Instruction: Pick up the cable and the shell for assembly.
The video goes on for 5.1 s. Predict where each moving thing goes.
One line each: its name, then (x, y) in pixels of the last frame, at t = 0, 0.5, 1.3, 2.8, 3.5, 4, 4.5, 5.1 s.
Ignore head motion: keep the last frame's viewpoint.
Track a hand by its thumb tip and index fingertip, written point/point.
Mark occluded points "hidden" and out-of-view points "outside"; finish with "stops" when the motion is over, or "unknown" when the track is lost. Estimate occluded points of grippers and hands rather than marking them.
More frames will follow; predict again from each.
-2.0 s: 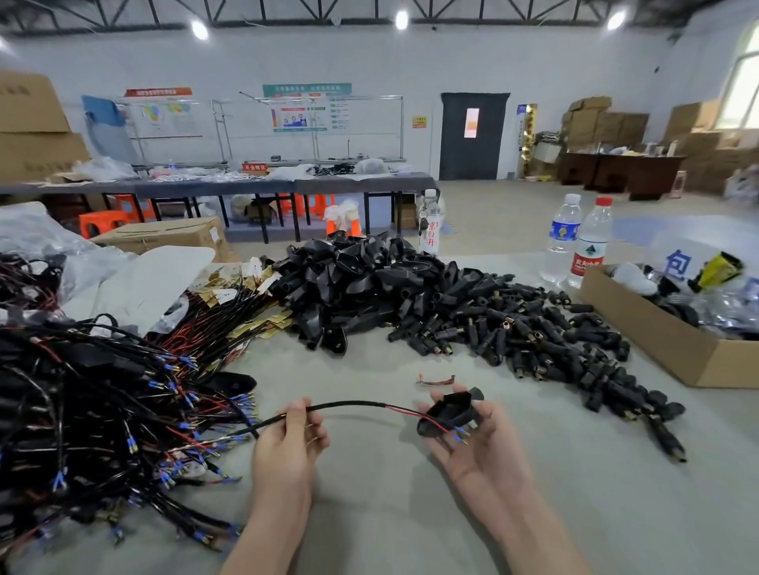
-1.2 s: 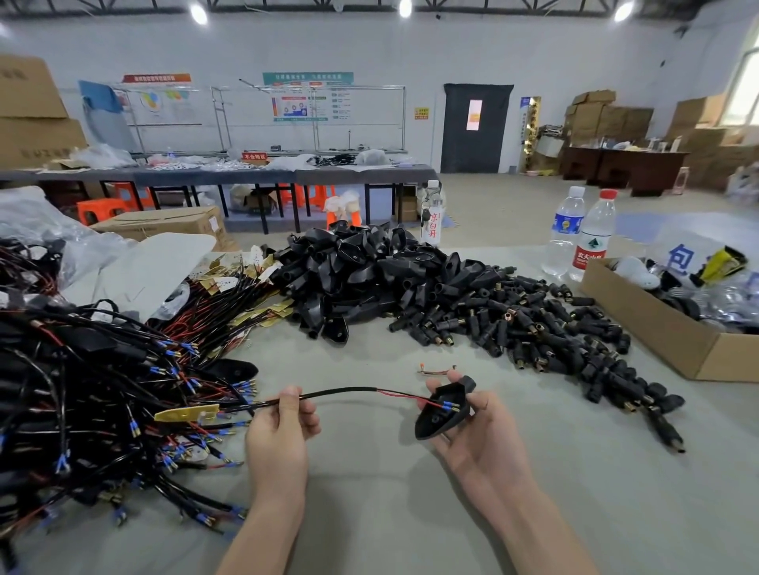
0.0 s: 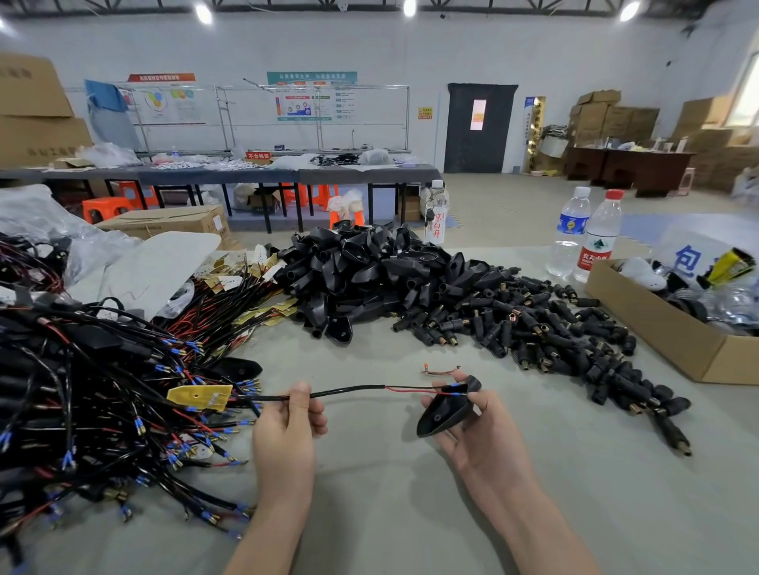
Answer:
black cable with yellow LED board: (323, 394) (338, 394) (354, 404) (348, 397) (362, 401) (423, 405) (452, 396) (462, 392)
black teardrop plastic shell: (446, 408) (454, 401) (467, 394) (455, 397) (406, 401) (386, 424) (402, 405) (397, 402)
left hand: (299, 382)/(315, 399) (313, 384)/(326, 399) (326, 387)/(339, 404) (313, 384)/(332, 395) (342, 389)/(355, 394) (372, 401)/(386, 406) (389, 414)/(393, 399) (377, 409)/(386, 405)
right hand: (453, 398)/(444, 376) (463, 390)/(458, 372) (479, 384)/(480, 362) (469, 389)/(465, 362) (427, 408)/(418, 377) (414, 411)/(395, 390) (448, 389)/(422, 375) (455, 383)/(437, 371)

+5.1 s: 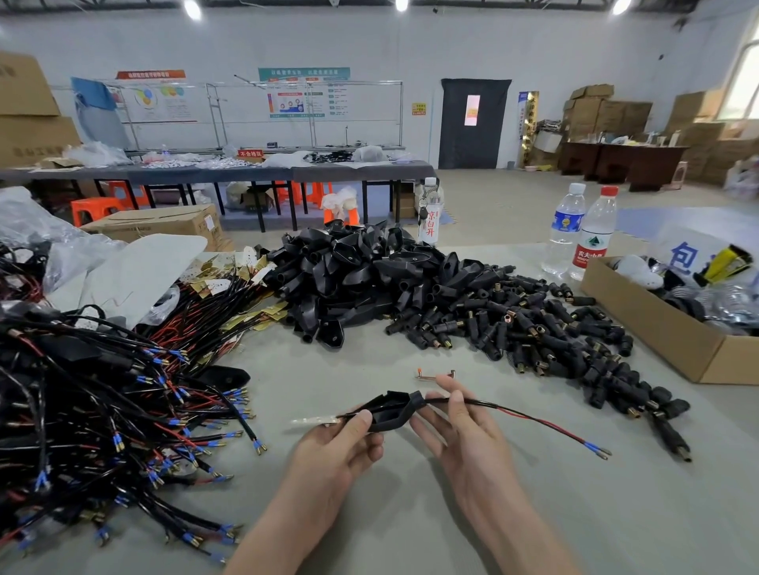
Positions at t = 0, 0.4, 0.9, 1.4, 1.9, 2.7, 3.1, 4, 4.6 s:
black cable with yellow LED board: (457, 401) (470, 402) (482, 401) (492, 409) (493, 414) (493, 416) (493, 417) (489, 420) (438, 384)
black teardrop plastic shell: (389, 411) (391, 411) (401, 414) (376, 424) (371, 429) (370, 421) (371, 421) (361, 420) (325, 406)
left hand: (368, 419)/(378, 415) (373, 424)/(361, 402) (348, 417)/(359, 408) (351, 418)/(351, 406) (357, 421)/(360, 420) (356, 414)/(361, 415) (357, 418)/(361, 406) (348, 415)/(350, 406) (310, 398)/(312, 394)
right hand: (449, 391)/(430, 379) (464, 390)/(443, 379) (476, 390)/(458, 380) (411, 408)/(410, 402) (409, 413)/(403, 412) (418, 403)/(412, 401) (415, 409)/(412, 402) (430, 397)/(412, 400) (466, 385)/(440, 382)

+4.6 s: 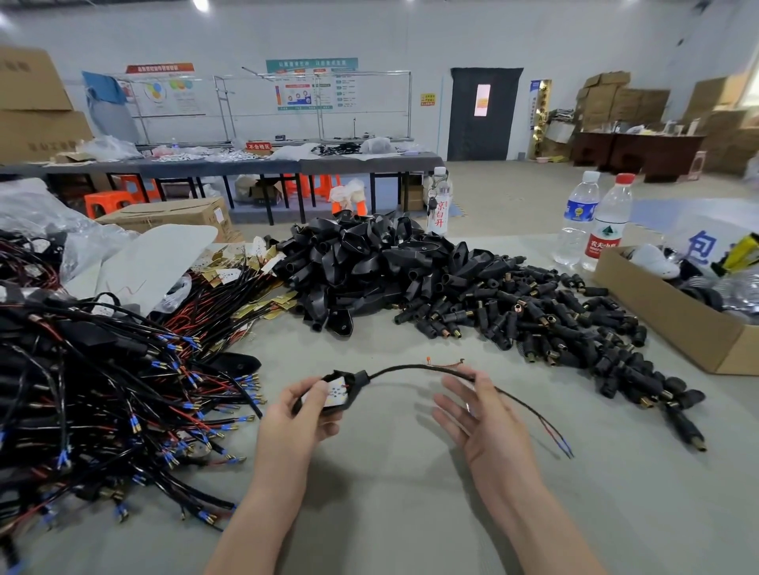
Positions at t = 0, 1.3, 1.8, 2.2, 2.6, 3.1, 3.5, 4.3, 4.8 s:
black cable with yellow LED board: (448, 371) (314, 444) (309, 438) (305, 441) (309, 444) (310, 440) (312, 444) (345, 447) (349, 444)
black teardrop plastic shell: (334, 392) (264, 396) (263, 390) (260, 391) (266, 396) (270, 390) (268, 393) (275, 396) (277, 397)
black rubber stem with brass thread: hidden hidden hidden (472, 358) (469, 398) (463, 397) (428, 411) (426, 409) (433, 406)
left hand: (320, 384)/(322, 380) (367, 388)/(376, 411) (368, 384)/(366, 411) (375, 382)/(364, 405) (383, 390)/(387, 392) (381, 389)/(385, 394) (391, 398)/(393, 408) (365, 373)/(371, 409) (364, 393)/(367, 409)
right hand: (477, 372)/(450, 370) (477, 333)/(460, 323) (456, 332)/(461, 331) (488, 369)/(470, 359) (486, 412)/(463, 393) (480, 407)/(458, 388) (449, 419)/(430, 402) (455, 412)/(442, 399) (460, 408)/(450, 402)

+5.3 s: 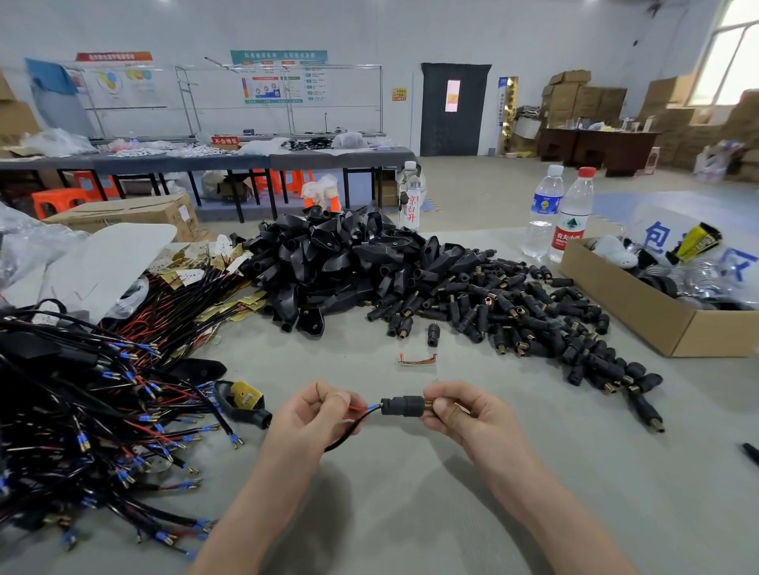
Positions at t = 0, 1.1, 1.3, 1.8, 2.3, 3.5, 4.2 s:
black cable with yellow LED board: (318, 451) (306, 447) (307, 446) (303, 440) (307, 439) (326, 432) (333, 427)
black rubber stem with brass thread: (406, 407) (397, 410) (394, 411) (391, 407) (393, 407) (400, 404) (384, 404)
left hand: (341, 395)/(341, 412) (354, 397)/(360, 410) (366, 398)/(364, 413) (353, 396)/(357, 406) (365, 397)/(363, 412) (377, 414)/(377, 404) (380, 414)/(380, 405)
right hand: (432, 404)/(420, 397) (426, 408)/(417, 404) (422, 409)/(415, 405) (419, 407)/(413, 397) (418, 407)/(415, 396) (431, 400)/(429, 388) (428, 396)/(422, 376)

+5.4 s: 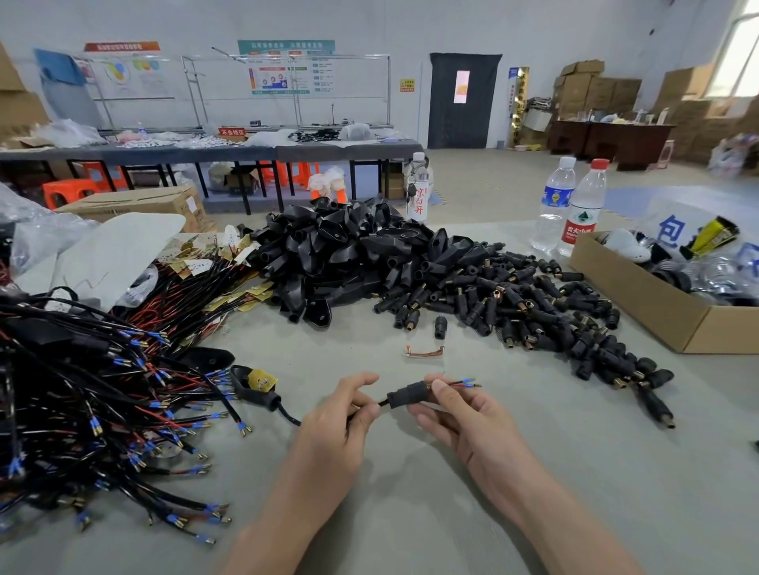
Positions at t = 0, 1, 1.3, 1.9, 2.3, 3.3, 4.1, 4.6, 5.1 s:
black cable with yellow LED board: (350, 415) (359, 417) (358, 419) (358, 425) (367, 420) (384, 422) (416, 399) (427, 393) (426, 388)
black teardrop plastic shell: (254, 389) (260, 391) (260, 392) (261, 394) (270, 397) (279, 405) (314, 409) (319, 416) (319, 418)
black rubber stem with brass thread: (409, 395) (417, 398) (417, 400) (417, 399) (412, 402) (395, 417) (381, 407) (374, 406) (370, 404)
left hand: (372, 410)/(387, 384) (387, 414)/(389, 383) (386, 414)/(390, 385) (373, 420)/(371, 419) (385, 417)/(381, 411) (394, 440)/(388, 420) (368, 416)/(368, 407) (364, 411)/(362, 406) (356, 411)/(359, 401)
right hand: (435, 383)/(417, 382) (438, 384)/(419, 402) (437, 383)/(419, 402) (438, 378)/(420, 400) (435, 379)/(422, 398) (418, 406)/(408, 400) (454, 376)/(443, 383) (493, 365)/(478, 374) (541, 348)/(525, 356)

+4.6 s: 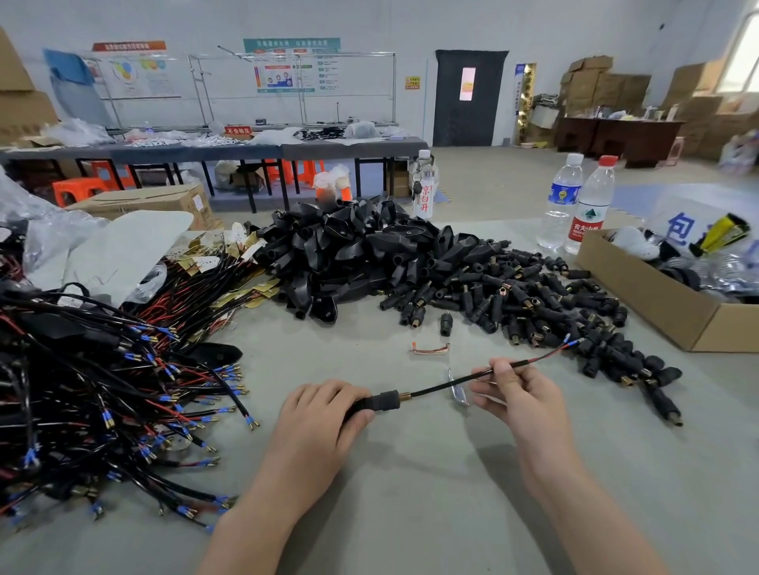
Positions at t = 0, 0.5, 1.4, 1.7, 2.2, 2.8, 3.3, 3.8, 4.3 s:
black cable with yellow LED board: (433, 389) (432, 384) (463, 380) (463, 381) (461, 384) (462, 381) (464, 378) (460, 382) (459, 388)
black teardrop plastic shell: (326, 411) (325, 413) (357, 412) stops
black rubber stem with brass thread: (381, 402) (377, 399) (413, 396) (412, 392) (417, 397) (418, 396) (420, 393) (408, 399) (406, 400)
left hand: (370, 407)/(368, 401) (363, 406)/(366, 397) (382, 417)/(377, 389) (382, 416)/(375, 379) (384, 419)/(381, 387) (385, 423)/(385, 390) (387, 421)/(383, 379) stops
right hand: (499, 362)/(484, 370) (548, 345)/(532, 353) (446, 378)/(441, 379) (444, 381)/(441, 380) (441, 390)/(440, 381) (441, 390)/(441, 378) (443, 384)/(444, 377) (428, 395)/(430, 386) (435, 390)/(434, 385)

